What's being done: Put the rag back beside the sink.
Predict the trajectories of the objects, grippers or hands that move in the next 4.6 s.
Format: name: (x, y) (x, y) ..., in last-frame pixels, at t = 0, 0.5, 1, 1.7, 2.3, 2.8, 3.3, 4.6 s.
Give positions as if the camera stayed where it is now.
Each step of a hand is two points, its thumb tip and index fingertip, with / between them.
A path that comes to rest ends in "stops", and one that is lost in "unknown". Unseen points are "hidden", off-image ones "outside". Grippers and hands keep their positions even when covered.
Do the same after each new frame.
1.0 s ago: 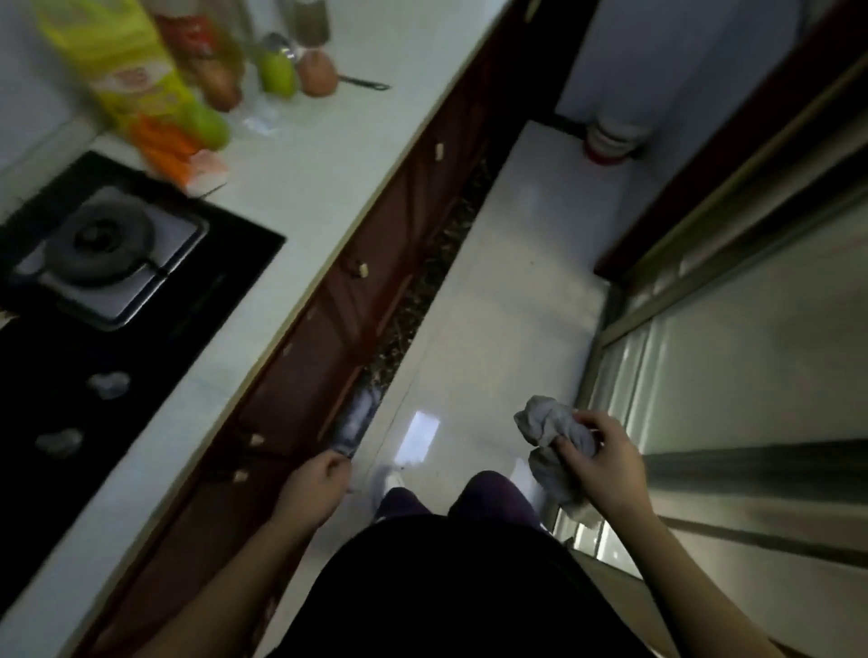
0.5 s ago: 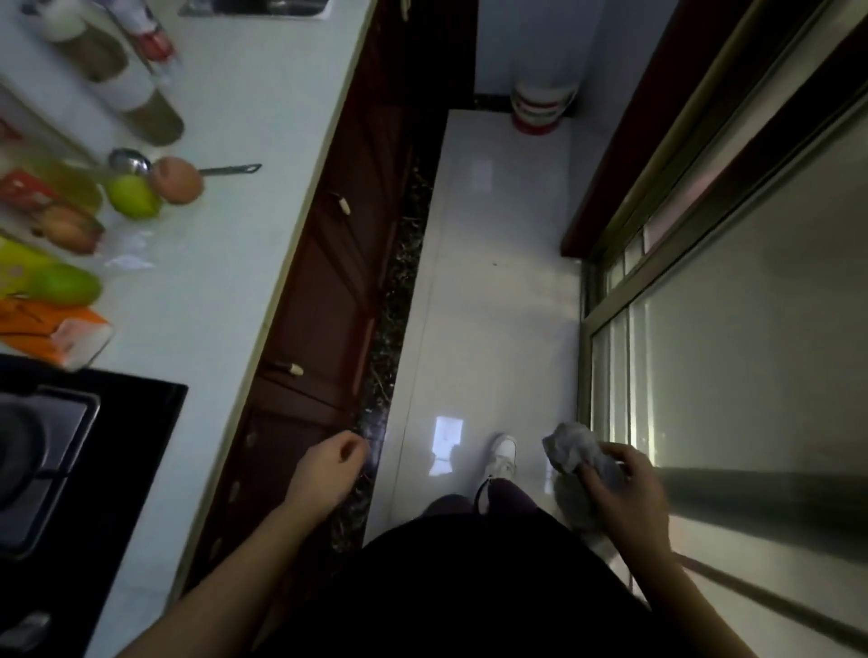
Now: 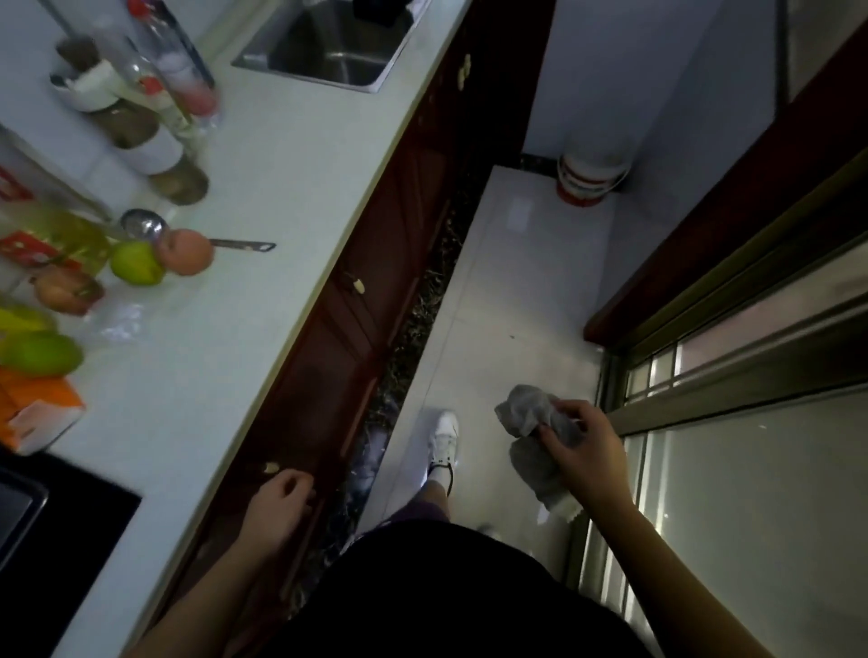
crumpled gray rag: (537, 437) (586, 307) (591, 178) (606, 53) outside outside outside outside
left hand: (308, 482)/(318, 493) (415, 288)/(419, 295) (434, 185)/(439, 190) (478, 62)/(483, 66) (490, 3)/(495, 7) outside outside outside
right hand: (537, 429)/(551, 409) (588, 302)/(606, 290) (592, 170)/(604, 163) (607, 51)/(619, 40) outside outside outside outside

